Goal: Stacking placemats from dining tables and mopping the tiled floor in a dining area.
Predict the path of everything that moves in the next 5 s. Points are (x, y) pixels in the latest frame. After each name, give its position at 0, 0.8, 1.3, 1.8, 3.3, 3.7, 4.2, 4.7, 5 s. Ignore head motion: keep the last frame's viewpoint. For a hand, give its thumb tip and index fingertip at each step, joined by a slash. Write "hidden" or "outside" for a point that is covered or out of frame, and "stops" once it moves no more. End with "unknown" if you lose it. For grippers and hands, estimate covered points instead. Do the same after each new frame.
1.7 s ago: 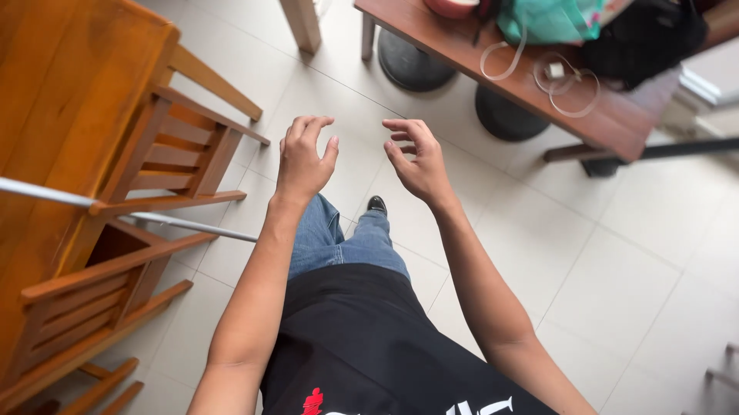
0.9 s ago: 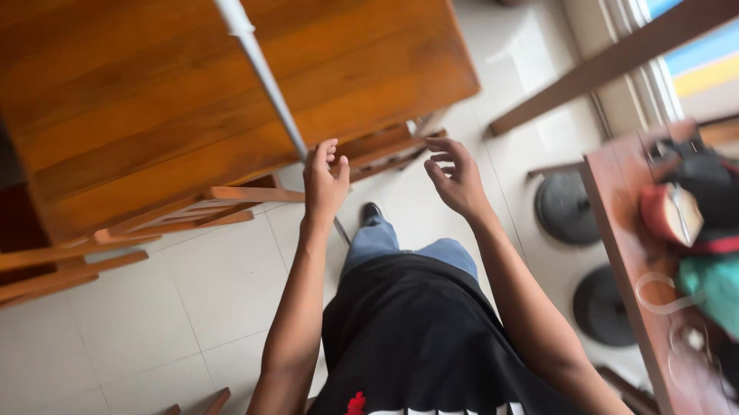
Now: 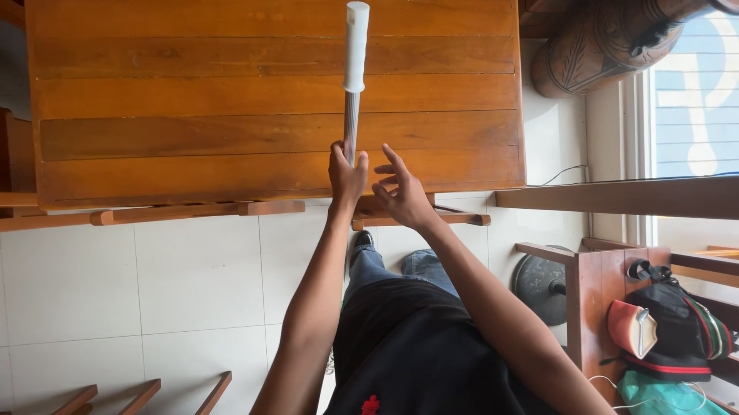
string mop with metal handle: (350, 156) (345, 234) (382, 274) (384, 293) (406, 319) (402, 318) (382, 289) (394, 321) (422, 355)
left hand: (362, 152)/(350, 143) (384, 223)/(377, 228) (440, 244)/(433, 248) (458, 279)/(452, 283) (457, 341)/(458, 351) (451, 331)/(458, 324) (423, 291)/(427, 290) (480, 357)/(474, 349) outside
right hand: (375, 187)/(385, 143) (349, 221)/(337, 222) (430, 245)/(419, 250) (454, 290)/(443, 295) (536, 392)/(535, 396) (528, 383)/(534, 384) (578, 375)/(577, 368) outside outside

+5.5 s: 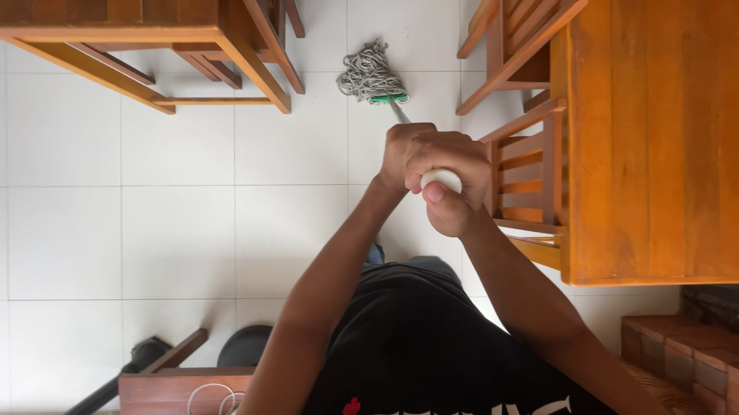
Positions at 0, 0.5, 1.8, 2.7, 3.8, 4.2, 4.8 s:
string mop with metal handle: (402, 118) (388, 46) outside outside outside outside outside
left hand: (452, 156)/(431, 151) (438, 87)/(420, 98) outside outside outside outside outside
right hand: (431, 187)/(417, 184) (398, 98)/(394, 110) outside outside outside outside outside

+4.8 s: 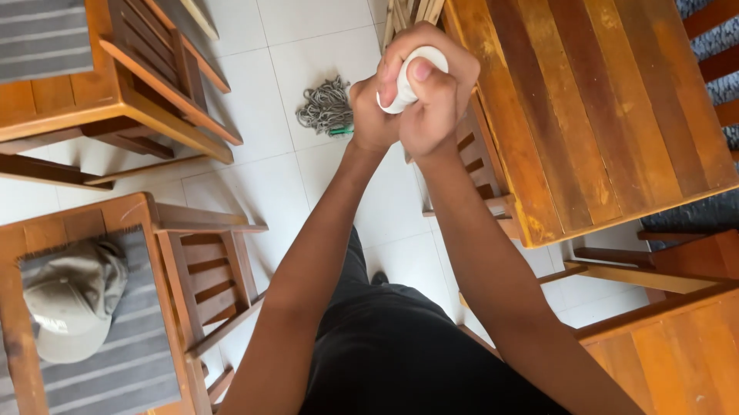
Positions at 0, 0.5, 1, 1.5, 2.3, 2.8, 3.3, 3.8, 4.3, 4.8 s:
string mop with metal handle: (363, 118) (374, 171) (427, 216) (448, 229) (468, 289) (427, 312) (393, 188) (333, 43) outside outside
left hand: (424, 92)/(407, 81) (434, 141)/(423, 127) (487, 217)/(480, 198) (498, 213)/(489, 192) (526, 293)/(511, 282) (475, 331)/(470, 324) (432, 212)/(430, 206) (385, 83)/(379, 77) outside outside
right hand: (422, 63)/(391, 73) (439, 163)/(411, 167) (534, 267)/(503, 263) (557, 272)/(517, 264) (571, 324)/(555, 340) (479, 359)/(468, 374) (425, 218)/(419, 229) (371, 66)/(365, 78) outside outside

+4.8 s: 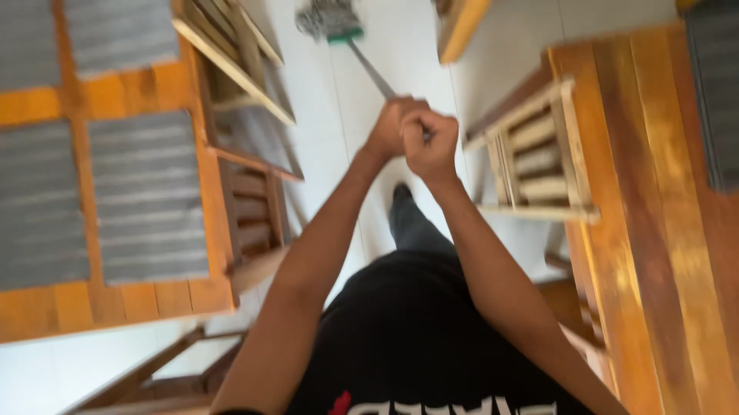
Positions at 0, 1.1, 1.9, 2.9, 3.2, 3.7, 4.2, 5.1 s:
string mop with metal handle: (380, 82) outside outside outside outside outside outside outside
left hand: (426, 137)/(418, 132) outside outside outside outside outside outside outside
right hand: (411, 128)/(404, 137) outside outside outside outside outside outside outside

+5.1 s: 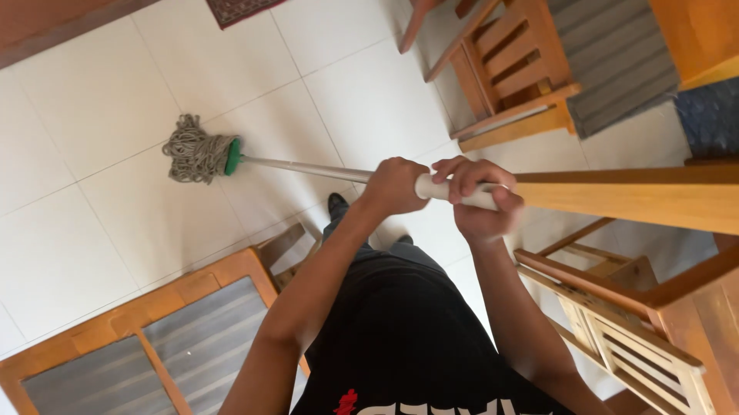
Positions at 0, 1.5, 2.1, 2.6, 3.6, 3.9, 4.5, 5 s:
string mop with metal handle: (329, 172) (411, 193) (310, 119) (300, 108) (256, 87) (321, 132) (526, 274) (470, 214)
left hand: (427, 191)/(429, 182) (480, 213)/(473, 210) (392, 148)/(384, 145) (403, 146)/(399, 138) (342, 122)/(328, 117) (395, 163)/(400, 145) (591, 336)/(609, 334) (508, 271)/(530, 267)
right hand: (500, 190)/(467, 195) (552, 227)/(525, 232) (439, 140)/(419, 151) (460, 127)/(433, 142) (365, 111)/(347, 121) (444, 164)/(424, 171) (718, 405)/(692, 391) (592, 310)/(576, 302)

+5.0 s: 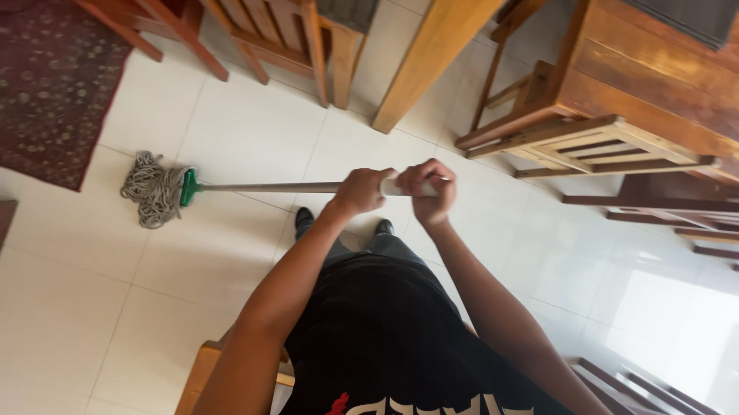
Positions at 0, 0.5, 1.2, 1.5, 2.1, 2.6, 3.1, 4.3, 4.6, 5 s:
string mop with metal handle: (294, 188) (175, 176) (108, 170) (166, 162) (239, 155) (244, 155) (360, 180) (391, 207) (376, 198) (298, 174)
left hand: (384, 195)/(397, 177) (299, 171)/(302, 150) (227, 173)/(228, 156) (292, 156)/(290, 143) (344, 168)/(349, 154) (333, 153)/(338, 149) (459, 211)/(470, 205) (511, 252)/(506, 227) (490, 235)/(492, 217) (407, 205)/(406, 188)
right hand: (435, 179)/(420, 183) (310, 154)/(298, 157) (208, 154)/(201, 161) (306, 137)/(297, 140) (387, 148)/(377, 149) (361, 136)/(357, 139) (543, 206)/(522, 210) (557, 234)/(559, 252) (521, 203)/(529, 240) (412, 186)/(409, 206)

